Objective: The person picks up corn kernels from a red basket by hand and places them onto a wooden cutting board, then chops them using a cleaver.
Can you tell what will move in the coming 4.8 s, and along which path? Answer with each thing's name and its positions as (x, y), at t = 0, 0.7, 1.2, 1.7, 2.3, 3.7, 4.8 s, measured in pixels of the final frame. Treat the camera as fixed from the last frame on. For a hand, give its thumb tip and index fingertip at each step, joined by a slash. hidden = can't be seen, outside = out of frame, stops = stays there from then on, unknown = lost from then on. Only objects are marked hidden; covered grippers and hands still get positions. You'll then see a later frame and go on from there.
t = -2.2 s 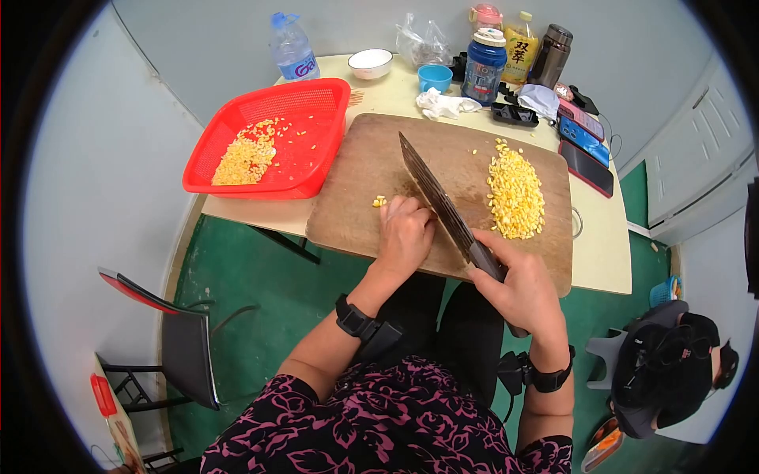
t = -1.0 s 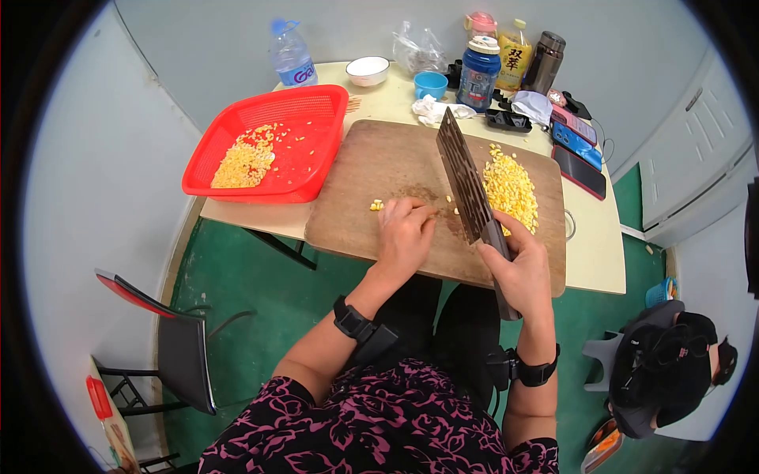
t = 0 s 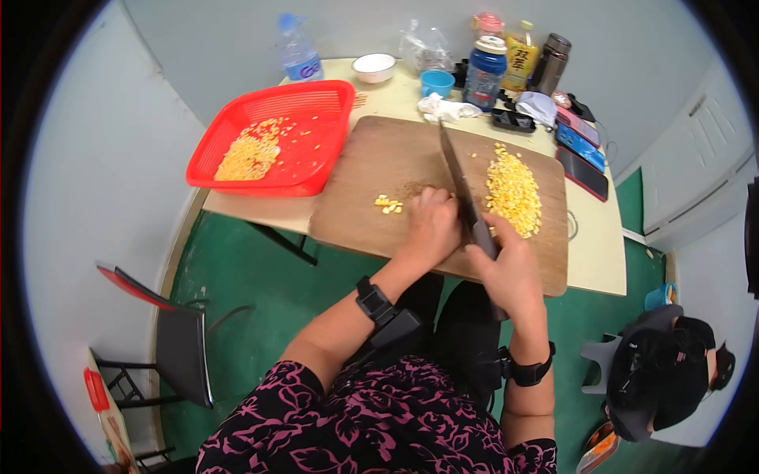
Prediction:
dark patterned cleaver: (467, 211) (473, 222) (488, 222) (464, 231) (459, 232) (447, 225) (471, 217)
left hand: (455, 217)/(454, 212) (394, 211)/(394, 205) (438, 223)/(441, 216) (441, 231)/(441, 226) (440, 229)/(441, 224) (438, 233)/(442, 221) (375, 202)/(376, 189)
right hand: (474, 247)/(487, 215) (479, 259)/(489, 233) (488, 261)/(502, 234) (475, 278)/(487, 246) (472, 282)/(481, 248) (456, 287)/(465, 247) (480, 252)/(488, 225)

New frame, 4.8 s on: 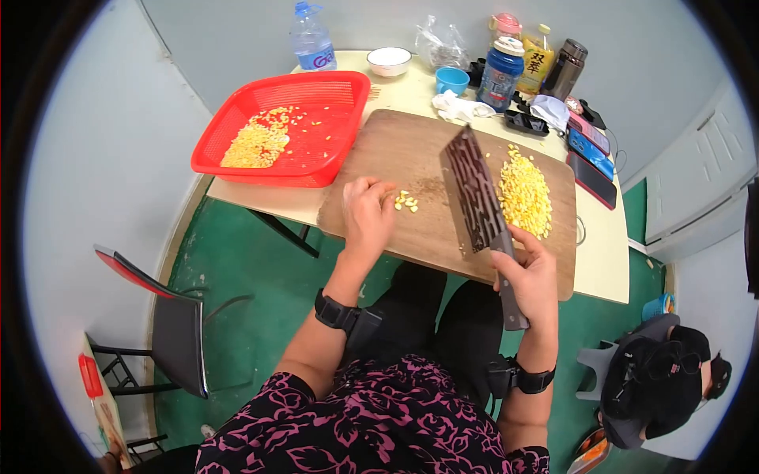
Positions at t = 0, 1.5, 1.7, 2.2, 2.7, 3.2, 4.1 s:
dark patterned cleaver: (486, 218) (495, 227) (496, 224) (481, 225) (478, 227) (474, 225) (523, 214)
left hand: (388, 197)/(390, 184) (453, 215)/(454, 209) (459, 217)/(458, 208) (450, 217)/(451, 212) (450, 218)/(452, 213) (449, 219)/(452, 214) (465, 213)/(473, 203)
right hand: (494, 253)/(502, 227) (499, 268)/(510, 239) (502, 270)/(513, 241) (487, 273)/(499, 242) (485, 274)/(498, 244) (481, 275)/(494, 243) (522, 250)/(533, 227)

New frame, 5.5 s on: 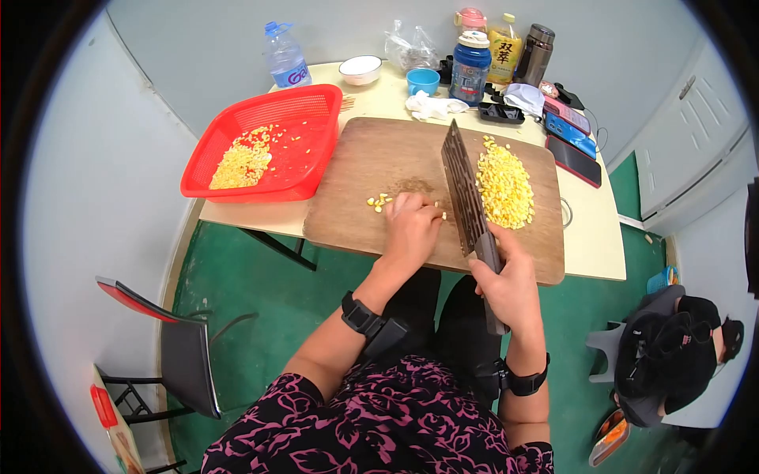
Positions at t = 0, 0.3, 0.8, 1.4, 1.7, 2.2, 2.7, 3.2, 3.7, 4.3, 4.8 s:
dark patterned cleaver: (471, 218) (467, 217) (458, 222) (459, 199) (488, 198) (485, 210) (476, 217) (474, 219) (472, 219) (460, 220) (458, 220)
small bunch of corn kernels: (379, 201) (379, 201) (379, 201) (379, 201) (379, 201) (379, 200) (398, 202) (411, 205) (389, 197) stops
left hand: (438, 218)/(438, 215) (438, 219)/(436, 215) (441, 221)/(440, 216) (438, 221)/(440, 216) (425, 209)/(430, 199) (372, 206)/(371, 197) (382, 203)/(385, 189) (404, 206)/(402, 203) (439, 213)/(436, 211) (439, 220)/(439, 216) (440, 222)/(440, 218)
right hand: (474, 263)/(484, 231) (468, 267)/(480, 231) (458, 268)/(471, 230) (459, 232)/(470, 200) (484, 233)/(494, 201) (481, 247)/(495, 215) (479, 260)/(488, 225) (476, 265)/(486, 228) (473, 265)/(484, 230) (462, 268)/(474, 232) (460, 269)/(472, 232)

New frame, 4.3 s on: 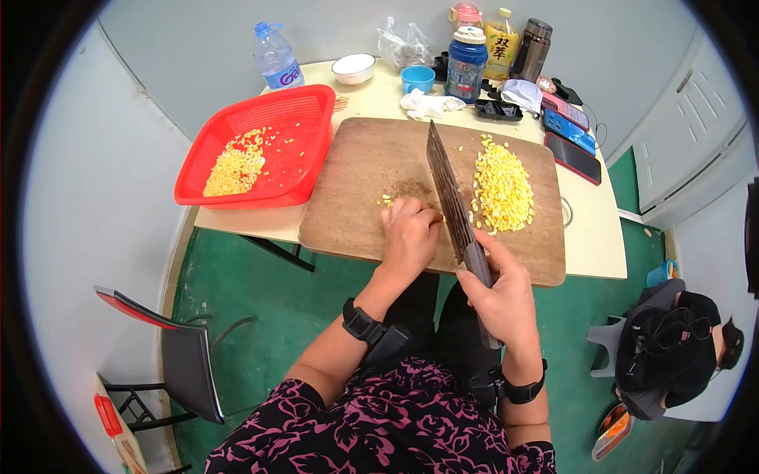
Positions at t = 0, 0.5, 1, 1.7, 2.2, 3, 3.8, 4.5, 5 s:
dark patterned cleaver: (459, 225) (456, 226) (454, 206) (474, 216) (481, 219) (466, 225) (482, 194) (484, 208) (486, 213)
small bunch of corn kernels: (387, 200) (387, 200) (387, 200) (408, 208) (413, 203) (387, 201) (387, 201) (389, 203) (404, 203)
left hand: (437, 224)/(437, 219) (438, 225)/(439, 222) (437, 224)/(439, 220) (394, 207)/(395, 198) (410, 200)/(409, 198) (444, 222)/(444, 217) (444, 225)/(446, 218) (382, 207)/(383, 193) (387, 201)/(393, 189)
right hand: (462, 275)/(474, 237) (460, 276)/(472, 238) (456, 239)/(466, 207) (478, 249)/(486, 216) (482, 259)/(491, 223) (466, 270)/(479, 234) (476, 218)/(487, 189) (482, 242)/(494, 209) (486, 250)/(495, 215)

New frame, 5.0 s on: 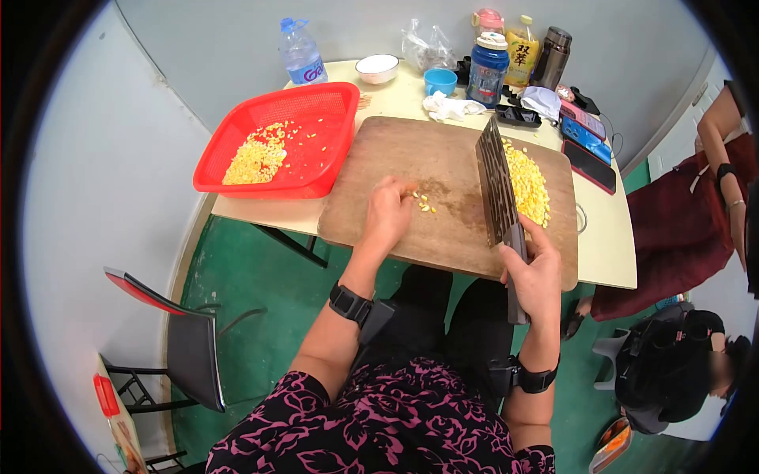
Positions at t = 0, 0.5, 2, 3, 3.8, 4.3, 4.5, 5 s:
dark patterned cleaver: (504, 213) (504, 214) (505, 213) (487, 220) (480, 219) (479, 221) (477, 220) (472, 206)
small bunch of corn kernels: (423, 201) (429, 206) (466, 221) (464, 219) (461, 220) hidden hidden hidden
left hand: (408, 198)/(414, 187) (421, 198)/(427, 188) (462, 223)/(464, 219) stops
right hand: (503, 250)/(513, 216) (503, 251)/(513, 218) (502, 252)/(512, 224) (485, 263)/(497, 231) (480, 265)/(492, 231) (478, 268)/(491, 233) (479, 263)/(491, 230) (472, 244)/(482, 214)

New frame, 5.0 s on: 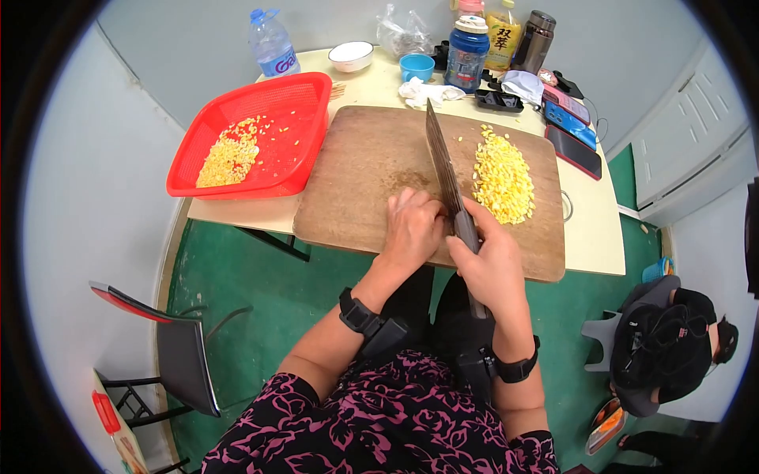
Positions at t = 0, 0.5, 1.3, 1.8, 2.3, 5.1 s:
dark patterned cleaver: (453, 199) (500, 186) (508, 195) (481, 202) (492, 201) hidden
small bunch of corn kernels: hidden (442, 208) (412, 201) (431, 196) hidden hidden
left hand: (438, 216)/(439, 213) (438, 210)/(440, 204) (402, 202)/(406, 188) (387, 190)/(392, 177) (388, 192)/(390, 182) unknown
right hand: (454, 240)/(464, 206) (494, 217)/(507, 186) (507, 229)/(519, 195) (485, 241)/(494, 204) (492, 232)/(502, 200) unknown

